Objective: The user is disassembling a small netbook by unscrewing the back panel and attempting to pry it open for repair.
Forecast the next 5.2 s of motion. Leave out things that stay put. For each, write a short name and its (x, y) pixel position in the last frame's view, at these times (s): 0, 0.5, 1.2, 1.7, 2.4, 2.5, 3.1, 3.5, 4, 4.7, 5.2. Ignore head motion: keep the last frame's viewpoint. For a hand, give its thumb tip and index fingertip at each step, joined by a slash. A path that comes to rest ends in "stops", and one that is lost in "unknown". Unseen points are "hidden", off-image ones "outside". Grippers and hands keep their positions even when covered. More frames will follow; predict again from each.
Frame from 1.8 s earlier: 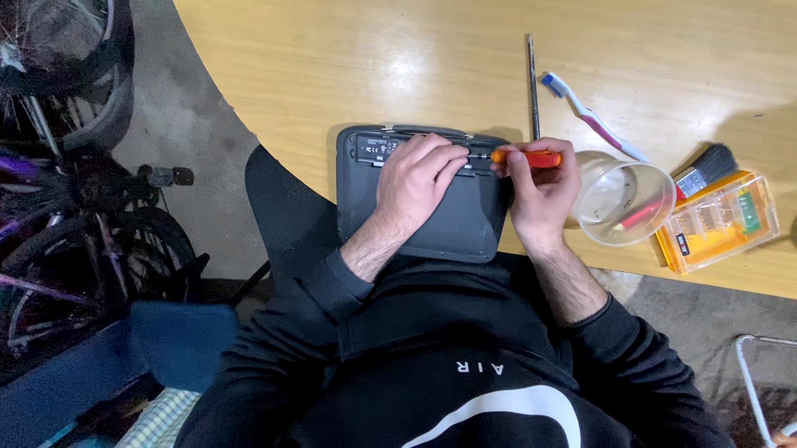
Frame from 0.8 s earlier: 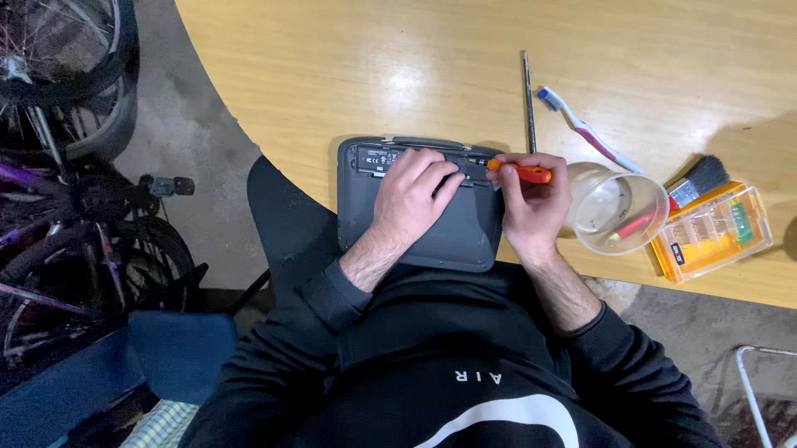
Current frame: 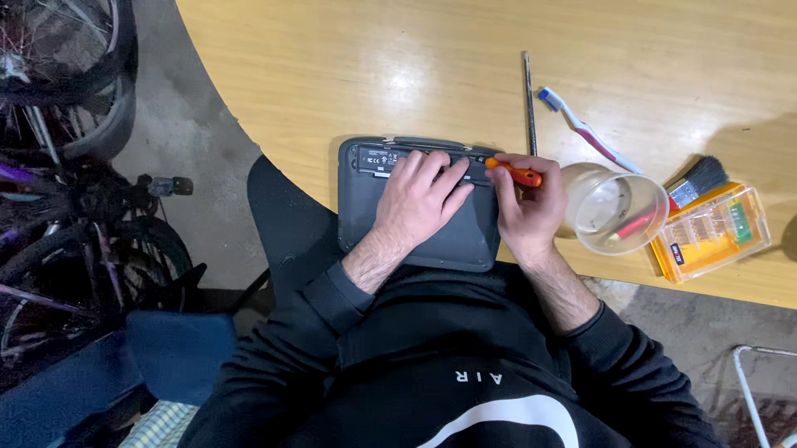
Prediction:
orange-handled screwdriver: (512, 172) (515, 175) (515, 176) (511, 177) (508, 176) (507, 176) (485, 171) (488, 164) (484, 163) (483, 166) (478, 166)
left hand: (471, 182)/(466, 163) (461, 176)/(454, 158) (458, 170)/(458, 167) (462, 172)/(458, 168) (466, 174)/(464, 165) stops
right hand: (499, 166)/(516, 167) (506, 169)/(519, 167) (505, 171)/(519, 169) (499, 173)/(514, 174) (497, 170)/(509, 172) (495, 171)/(509, 172) (483, 175)/(485, 166) (489, 168)/(502, 170) (488, 171)/(489, 167) (486, 168)/(503, 178) (482, 169)/(497, 181)

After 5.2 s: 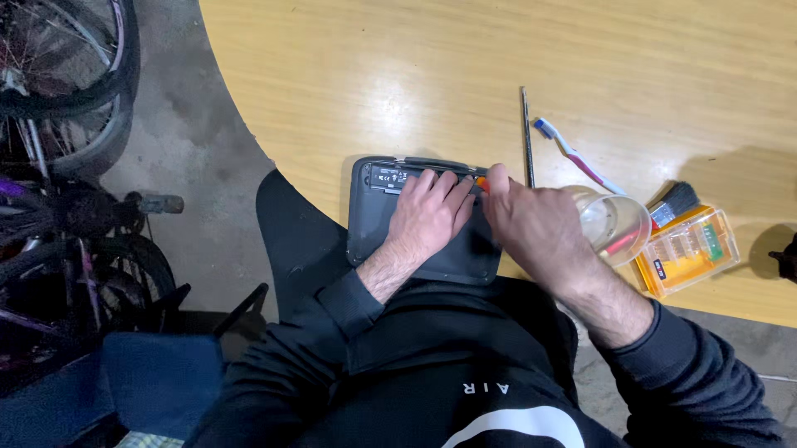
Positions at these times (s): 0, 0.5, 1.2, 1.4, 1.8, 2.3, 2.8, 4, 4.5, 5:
right hand: (488, 185)/(501, 197) (488, 188)/(504, 197) (489, 187)/(486, 181) (487, 186)/(494, 187) (480, 182)/(488, 183) (490, 189)/(499, 200) (488, 187)/(506, 186) (481, 188)/(507, 193) (488, 185)/(513, 194) (475, 187)/(502, 188)

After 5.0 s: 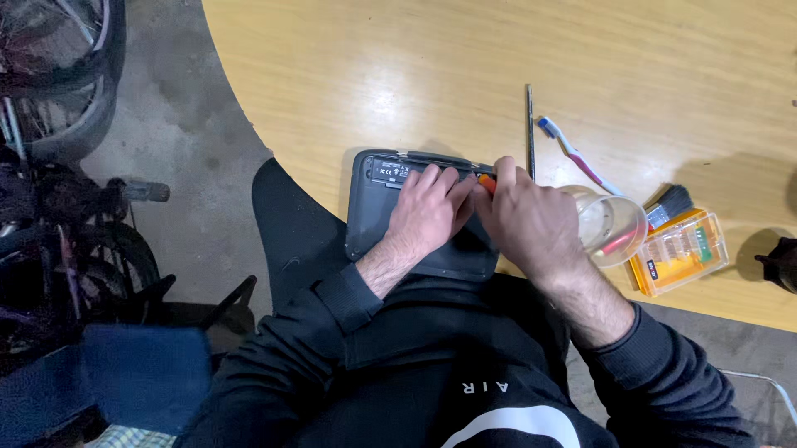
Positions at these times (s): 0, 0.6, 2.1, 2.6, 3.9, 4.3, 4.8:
orange-handled screwdriver: (488, 183) hidden (662, 273) (666, 265) (663, 264) (660, 262) (655, 251)
small dark gray netbook: (426, 214) (435, 218) (465, 207) stops
left hand: (474, 194)/(472, 183) (476, 193)/(472, 186) (488, 254)/(503, 191) (495, 243)/(502, 192) (497, 240)/(503, 192) stops
right hand: (478, 183)/(504, 185) (487, 195)/(496, 187) (665, 271)/(663, 266) (660, 264)/(695, 255) (661, 264)/(670, 261) (652, 262)/(665, 256) (646, 253)/(659, 247)

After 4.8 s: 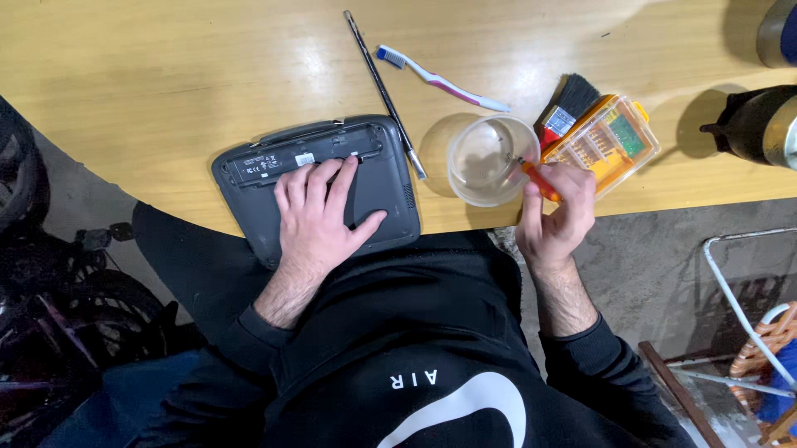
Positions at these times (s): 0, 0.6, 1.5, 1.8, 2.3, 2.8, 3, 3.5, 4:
orange-handled screwdriver: (538, 178) (537, 176) (568, 181) (560, 182) (468, 161) (259, 161) (256, 163) (250, 167) (256, 162)
small dark gray netbook: (319, 188) (318, 189) (313, 197) (310, 201) (297, 214) (289, 205) stops
left hand: (381, 207)/(353, 160) (381, 206)/(352, 160) (374, 214)/(351, 168) (365, 216)/(345, 175) (288, 207)/(272, 194) (238, 205)/(201, 189) (245, 211)/(223, 197) (255, 211)/(220, 191) (252, 212)/(219, 192)
right hand: (527, 183)/(543, 171) (529, 174)/(541, 166) (571, 179)/(585, 169) (557, 174)/(575, 161) (503, 153)/(494, 138) (247, 163)/(261, 142) (244, 164)/(255, 147) (241, 171)/(244, 154) (247, 166)/(256, 147)

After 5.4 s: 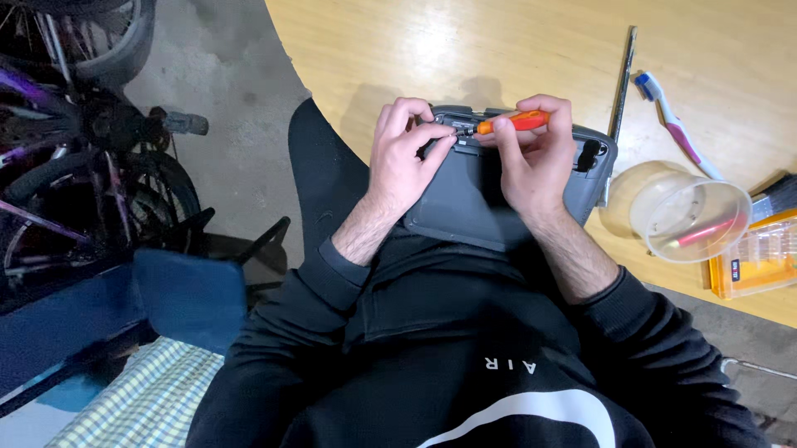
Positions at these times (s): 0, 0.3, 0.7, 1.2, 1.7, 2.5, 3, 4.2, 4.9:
orange-handled screwdriver: (508, 123) (505, 123) (491, 131) (488, 132) (484, 133) (467, 138) hidden hidden hidden
left hand: (452, 134)/(448, 133) (447, 147)/(438, 137) (445, 166)/(445, 143) (451, 166)/(443, 139) (455, 167)/(443, 133) (453, 169)/(443, 134) (452, 171)/(439, 139) (451, 176)/(436, 137) (454, 177)/(433, 144)
right hand: (503, 120)/(523, 107) (496, 123)/(518, 110) (475, 131)/(496, 117) (472, 134)/(491, 122) (471, 137)/(485, 126) (466, 142)/(465, 138) (449, 116)/(471, 133) (455, 116)/(467, 122) (443, 110)/(470, 122)

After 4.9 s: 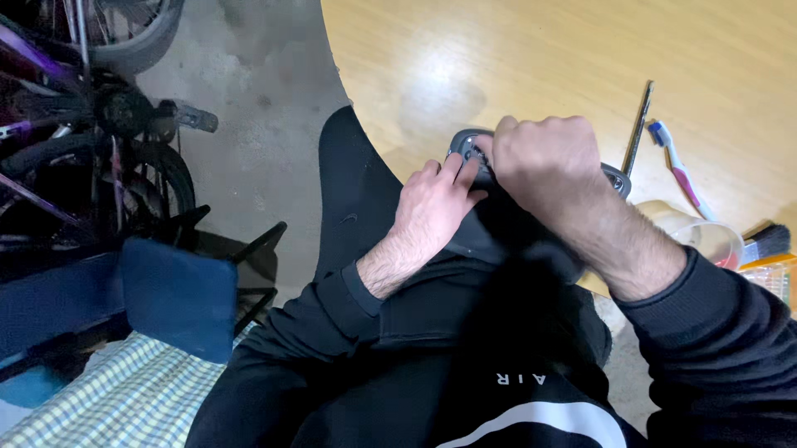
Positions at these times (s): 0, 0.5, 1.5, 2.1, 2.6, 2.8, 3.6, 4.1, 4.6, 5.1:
orange-handled screwdriver: hidden hidden hidden hidden (557, 259) (563, 279) (736, 338) (743, 314) (730, 310) (718, 302)
small dark gray netbook: (522, 200) (522, 201) (524, 201) (525, 204) (527, 211) (524, 211) (555, 209) (552, 202) stops
left hand: (484, 198)/(470, 165) (483, 198)/(473, 164) (483, 199)/(464, 178) (487, 196)/(474, 165) (486, 199)/(478, 155) (485, 198)/(481, 160) (574, 256)/(606, 215) (556, 254)/(580, 193) stops
right hand: (492, 135)/(516, 149) (501, 150)/(519, 158) (489, 150)/(496, 131) (488, 145)/(503, 139) (556, 258)/(558, 248) (562, 283)/(563, 274) (748, 350)/(732, 329) (745, 319)/(739, 309) (730, 309)/(724, 302) (716, 297)/(714, 294)

